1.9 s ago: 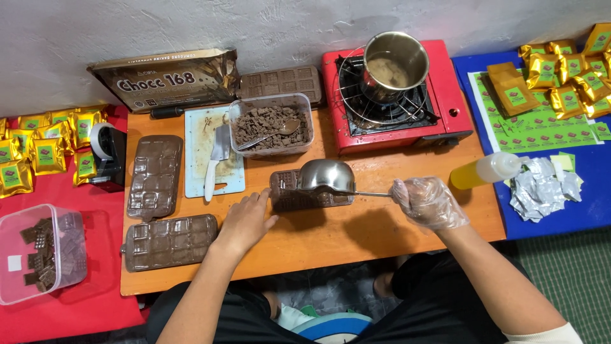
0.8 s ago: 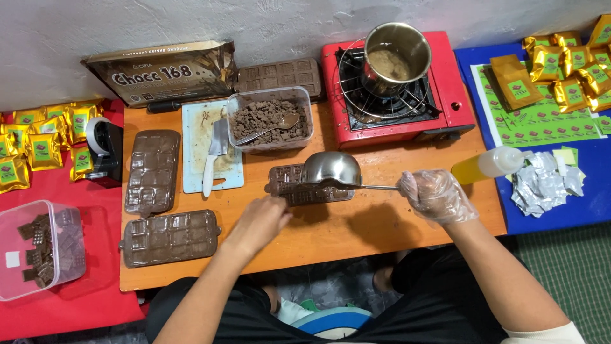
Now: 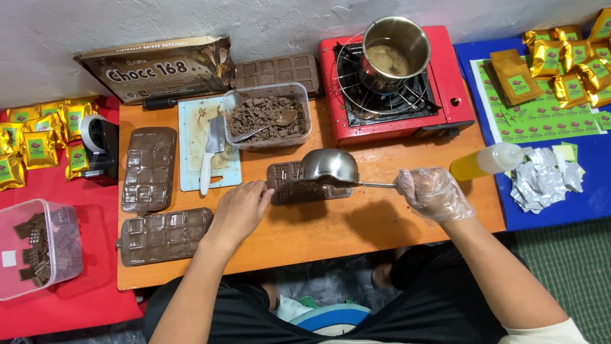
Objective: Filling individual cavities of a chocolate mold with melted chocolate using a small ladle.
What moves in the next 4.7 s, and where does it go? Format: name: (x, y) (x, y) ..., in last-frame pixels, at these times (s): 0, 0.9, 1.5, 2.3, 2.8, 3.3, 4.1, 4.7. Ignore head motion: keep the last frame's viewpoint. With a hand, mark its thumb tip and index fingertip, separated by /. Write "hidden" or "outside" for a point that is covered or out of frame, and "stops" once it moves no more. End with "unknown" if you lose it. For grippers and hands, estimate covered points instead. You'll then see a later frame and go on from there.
left hand: (270, 194)/(264, 200) (266, 205)/(259, 190) stops
right hand: (396, 176)/(409, 196) (395, 181)/(409, 197) (400, 181)/(408, 197) (404, 181)/(410, 196) (408, 182)/(414, 196) (407, 179)/(413, 193) (405, 170)/(413, 188) (406, 170)/(415, 190)

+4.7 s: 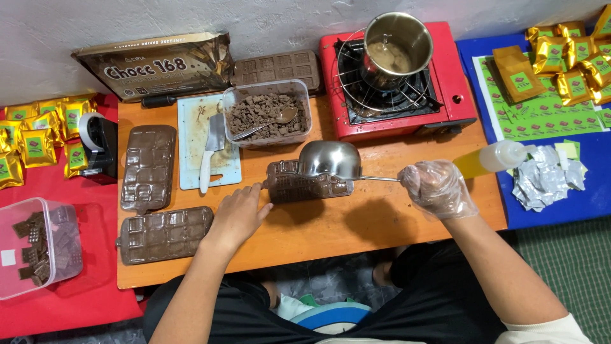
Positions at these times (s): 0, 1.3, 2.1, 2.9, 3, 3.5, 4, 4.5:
small steel ladle pot with wire handle: (330, 160) (347, 150) (349, 143) (333, 144) (333, 143) (333, 143) (332, 141) (337, 147)
right hand: (408, 168)/(417, 188) (427, 159)/(434, 185) (430, 159)/(437, 182) (413, 154)/(422, 177) (414, 154)/(424, 178) (418, 153)/(425, 177) (414, 153)/(421, 177) (421, 155)/(424, 177)

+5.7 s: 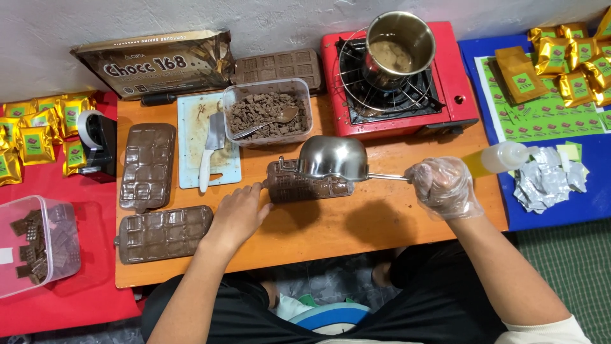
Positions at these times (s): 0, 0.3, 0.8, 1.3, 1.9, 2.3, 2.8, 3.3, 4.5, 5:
small steel ladle pot with wire handle: (333, 158) (334, 156) (331, 159) (343, 151) (345, 138) (343, 135) (403, 43) stops
left hand: (268, 207)/(260, 189) (268, 206)/(260, 188) (267, 207)/(260, 189) (268, 207)/(260, 188) (269, 206)/(261, 189) (269, 207)/(260, 189) (279, 204)/(270, 187) (271, 185)/(268, 169) (275, 201)/(268, 172) (240, 130)/(232, 132)
right hand: (416, 164)/(424, 185) (418, 165)/(418, 183) (414, 165)/(414, 182) (428, 164)/(424, 182) (416, 142)/(404, 173) (403, 140)/(403, 176) (445, 95)/(438, 138) (437, 87)/(407, 110) (428, 138)/(421, 147) (385, 169)/(388, 174)

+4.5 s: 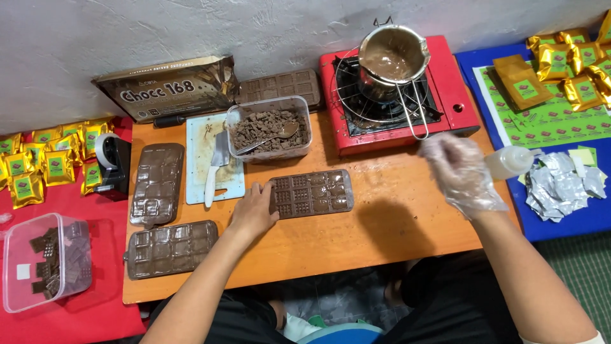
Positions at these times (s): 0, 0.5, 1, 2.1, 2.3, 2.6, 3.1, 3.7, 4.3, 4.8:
metal spoon: (268, 139) (268, 139) (270, 138) (270, 134) (269, 134) (254, 146) (255, 145) (283, 151) (293, 153) (322, 142)
left hand: (278, 215)/(271, 187) (243, 146)/(236, 149) (255, 150)/(244, 154) (266, 138)/(260, 138) (259, 139)/(254, 145) (246, 151)/(240, 159) (245, 149)/(241, 155) (278, 169)/(284, 180) (303, 174)/(308, 184) (281, 211)/(275, 214)
right hand: (423, 145)/(417, 154) (382, 178)/(387, 183) (374, 177)/(378, 182) (358, 166)/(359, 162) (351, 171)/(357, 169) (348, 177)/(354, 180) (342, 178)/(346, 178) (306, 190)/(297, 174) (300, 173)/(296, 173) (333, 149)/(329, 146)

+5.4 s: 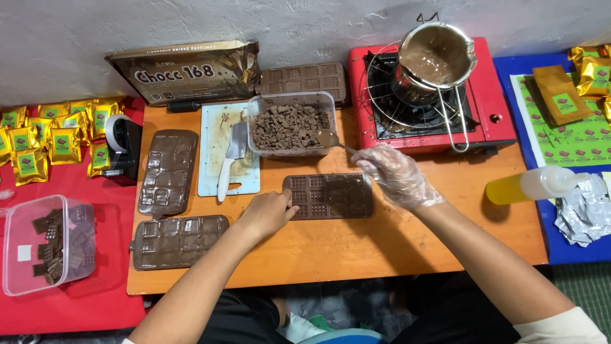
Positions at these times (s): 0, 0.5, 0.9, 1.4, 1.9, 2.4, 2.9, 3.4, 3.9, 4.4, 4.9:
metal spoon: (345, 147) (360, 154) (378, 162) (387, 170) (392, 174) (385, 175) (384, 175) (383, 174) (386, 176) (393, 172) (394, 173)
left hand: (294, 209)/(287, 210) (293, 209)/(286, 210) (290, 202)/(283, 199) (293, 204)/(286, 189) (293, 209)/(290, 189) stops
right hand: (355, 162)/(354, 158) (373, 162)/(371, 163) (403, 162)/(397, 168) (413, 172)/(404, 169) (420, 164)/(403, 169) (411, 162)/(399, 166) (412, 161)/(397, 167) (406, 162)/(392, 169) (404, 164)/(391, 171) (413, 160)/(399, 170) (416, 160)/(400, 170)

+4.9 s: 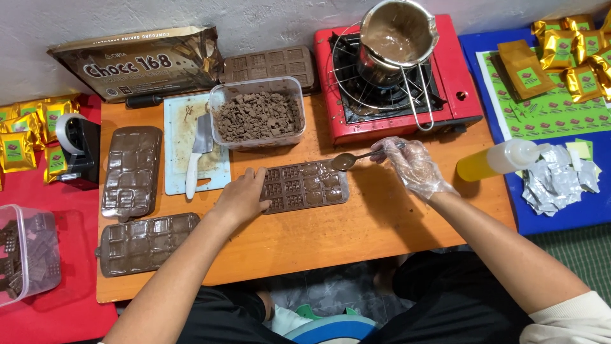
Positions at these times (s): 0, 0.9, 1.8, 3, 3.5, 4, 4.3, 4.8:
metal spoon: (363, 156) (357, 162) (355, 169) (359, 162) (343, 159) (336, 163) stops
right hand: (383, 142)/(369, 152) (382, 147)/(367, 156) (375, 147)/(363, 159) (381, 143)/(368, 156) (361, 144)/(349, 154) stops

